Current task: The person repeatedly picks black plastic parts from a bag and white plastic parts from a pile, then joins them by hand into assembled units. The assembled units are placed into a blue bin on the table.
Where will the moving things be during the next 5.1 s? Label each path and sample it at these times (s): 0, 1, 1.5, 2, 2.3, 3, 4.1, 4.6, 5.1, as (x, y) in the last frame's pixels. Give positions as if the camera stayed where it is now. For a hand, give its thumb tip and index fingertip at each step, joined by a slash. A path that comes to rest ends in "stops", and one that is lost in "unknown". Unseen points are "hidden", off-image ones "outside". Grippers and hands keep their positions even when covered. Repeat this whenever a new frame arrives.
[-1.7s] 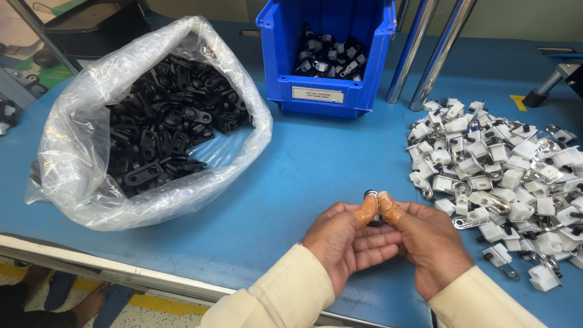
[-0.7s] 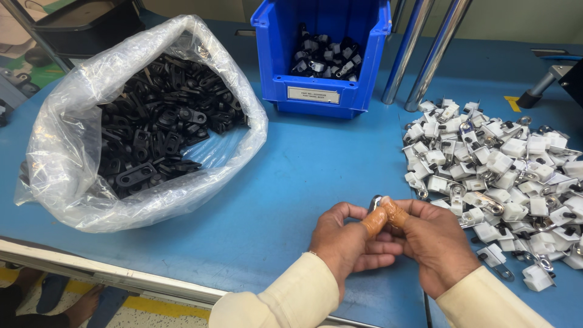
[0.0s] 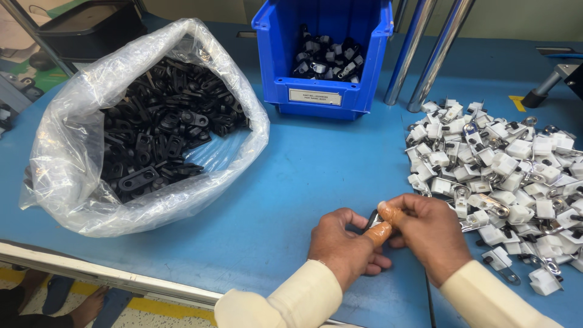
black and white assembled clip: (375, 220) (370, 213) (331, 208) (319, 139) hidden hidden hidden hidden hidden
black oval plastic part: hidden hidden hidden hidden hidden hidden (239, 136) (300, 193) (318, 202)
white plastic part with metal tab: hidden hidden hidden hidden (428, 201) (330, 200) (337, 196) (342, 197) (342, 196)
left hand: (385, 225)/(370, 228) (370, 217)/(360, 215) (330, 221)/(321, 210) (198, 146)/(199, 141) (169, 141)/(166, 131) (173, 170)/(175, 145) (238, 149)/(239, 137) (297, 201)/(289, 195) (312, 189)/(304, 192)
right hand: (383, 205)/(379, 215) (386, 203)/(373, 200) (349, 202)/(340, 204) (322, 124)/(321, 122) (414, 210)/(421, 182) (322, 207)/(331, 186) (328, 203)/(338, 180) (334, 203)/(343, 183) (337, 202)/(346, 189)

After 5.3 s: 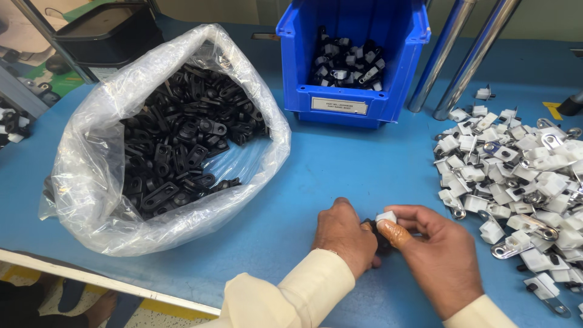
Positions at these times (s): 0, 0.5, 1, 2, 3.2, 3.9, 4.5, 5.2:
black oval plastic part: (375, 234) (374, 241) (367, 228) (373, 233) (368, 223) (364, 225) (369, 226) (355, 225)
white plastic part with metal tab: (386, 220) (379, 225) (372, 226) (375, 217) (375, 218) (369, 222) (365, 219) (350, 219)
left hand: (367, 224)/(357, 226) (365, 232)/(354, 242) (352, 218)/(356, 228) (366, 223)/(361, 234) (372, 234)/(356, 220) (382, 234)/(361, 236) (371, 233)/(364, 210) (358, 230)/(348, 211)
right hand: (385, 226)/(385, 212) (380, 233)/(383, 214) (372, 235)/(374, 218) (374, 216)/(369, 208) (375, 210)/(376, 218) (369, 212)/(375, 221) (381, 214)/(379, 227) (371, 243)/(364, 220)

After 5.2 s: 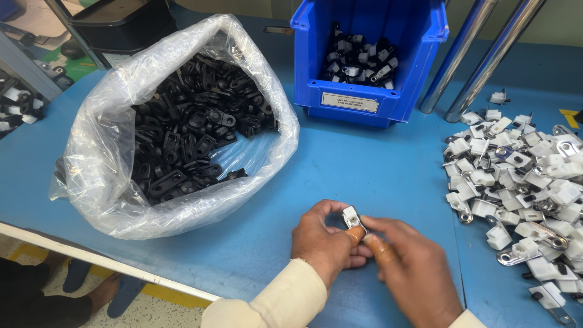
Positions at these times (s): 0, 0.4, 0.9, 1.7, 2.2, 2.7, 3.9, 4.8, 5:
black oval plastic part: (356, 223) (357, 223) (357, 232) (377, 243) (393, 247) (387, 257) (372, 248) (354, 226) (329, 230)
white plastic part with metal tab: (352, 218) (360, 221) (357, 231) (380, 239) (395, 244) (390, 253) (381, 250) (359, 224) (332, 223)
left hand: (359, 228)/(350, 210) (369, 233)/(356, 215) (369, 242)/(352, 228) (368, 235)/(381, 247) (385, 253)/(385, 251) (381, 275)/(379, 263) (377, 248)/(368, 245) (357, 243)/(351, 226) (310, 234)/(307, 217)
right hand: (371, 242)/(366, 219) (381, 227)/(375, 234) (380, 239)/(374, 241) (407, 231)/(396, 245) (414, 249)/(399, 253) (402, 248)/(393, 261) (396, 257)/(382, 235) (377, 223)/(367, 223) (333, 205)/(331, 213)

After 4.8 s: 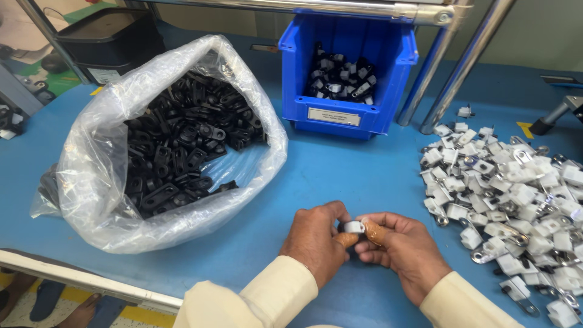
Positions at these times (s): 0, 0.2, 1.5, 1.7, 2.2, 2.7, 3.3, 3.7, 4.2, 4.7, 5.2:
black oval plastic part: (349, 229) (326, 233) hidden hidden hidden hidden hidden hidden hidden hidden hidden
white plastic part with metal tab: (353, 227) (329, 227) hidden hidden hidden hidden hidden hidden hidden hidden hidden
black oval plastic part: hidden hidden (218, 160) (277, 218) (300, 247) (289, 247) (292, 248) (328, 254) (330, 257) (331, 249) (337, 250)
white plastic part with metal tab: (516, 290) (516, 290) (516, 290) (516, 290) (508, 287) (506, 290) (384, 245) (380, 244) (366, 249) stops
left hand: (354, 243)/(347, 228) (312, 236)/(307, 220) (206, 151)/(222, 144) (266, 202)/(274, 207) (296, 234)/(300, 229) (281, 237)/(287, 230) (285, 240)/(279, 233) (319, 247)/(311, 243) (328, 261)/(312, 265) (323, 248)/(322, 256) (330, 242)/(323, 234)
right hand: (369, 225)/(360, 226) (330, 209)/(328, 217) (309, 248)/(312, 244) (353, 255)/(355, 249) (486, 289)/(502, 296) (473, 285)/(498, 283) (342, 243)/(355, 227) (345, 249)/(355, 235) (337, 255)/(345, 236) (336, 253)/(346, 238) (331, 247)/(342, 230)

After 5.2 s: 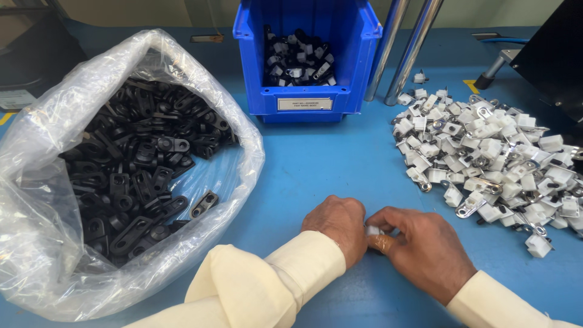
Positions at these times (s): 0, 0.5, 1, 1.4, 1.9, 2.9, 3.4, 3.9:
black oval plastic part: (373, 242) (367, 228) (375, 240) (369, 237) (361, 233) (364, 231) (350, 229) (353, 227)
white plastic part with metal tab: (373, 231) (374, 219) (378, 220) (376, 226) (369, 229) (369, 226) (348, 223) (350, 220)
left hand: (364, 237)/(353, 229) (363, 242)/(357, 242) (368, 222)/(367, 237) (368, 244)/(354, 236) (374, 243)/(366, 225) (377, 233)/(367, 253) (352, 235)/(342, 231) (355, 235)/(349, 214)
right hand: (366, 241)/(371, 221) (382, 225)/(372, 213) (374, 225)/(371, 213) (371, 225)/(369, 215) (372, 223)/(371, 229) (367, 217)/(372, 228) (381, 202)/(371, 224) (366, 214)/(367, 229)

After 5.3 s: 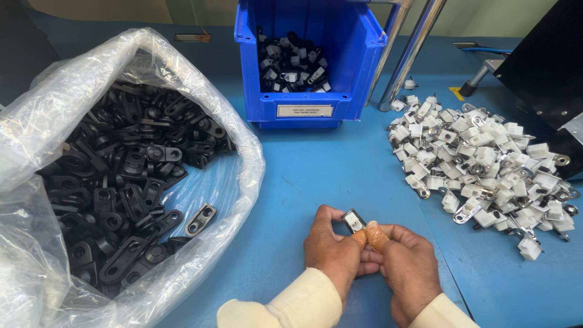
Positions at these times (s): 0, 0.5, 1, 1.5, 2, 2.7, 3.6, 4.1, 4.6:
black oval plastic part: (355, 224) (351, 223) (370, 227) (379, 226) (397, 220) (393, 216) (378, 229) (365, 236) (356, 237)
white plastic part with metal tab: (353, 221) (349, 220) (370, 228) (382, 227) (399, 218) (394, 212) (378, 232) (364, 239) (355, 230)
left hand: (366, 229)/(348, 217) (360, 231)/(344, 219) (375, 227)/(368, 218) (385, 232)/(375, 232) (391, 223)/(392, 230) (392, 214)/(387, 225) (384, 240)/(379, 221) (378, 244)/(362, 230) (352, 257)/(345, 227)
right hand: (374, 227)/(367, 235) (375, 232)/(364, 233) (391, 213)/(381, 222) (395, 220)/(387, 227) (410, 208)/(399, 227) (402, 213)/(393, 226) (395, 221)/(388, 224) (383, 236)/(376, 231) (377, 237)/(368, 226)

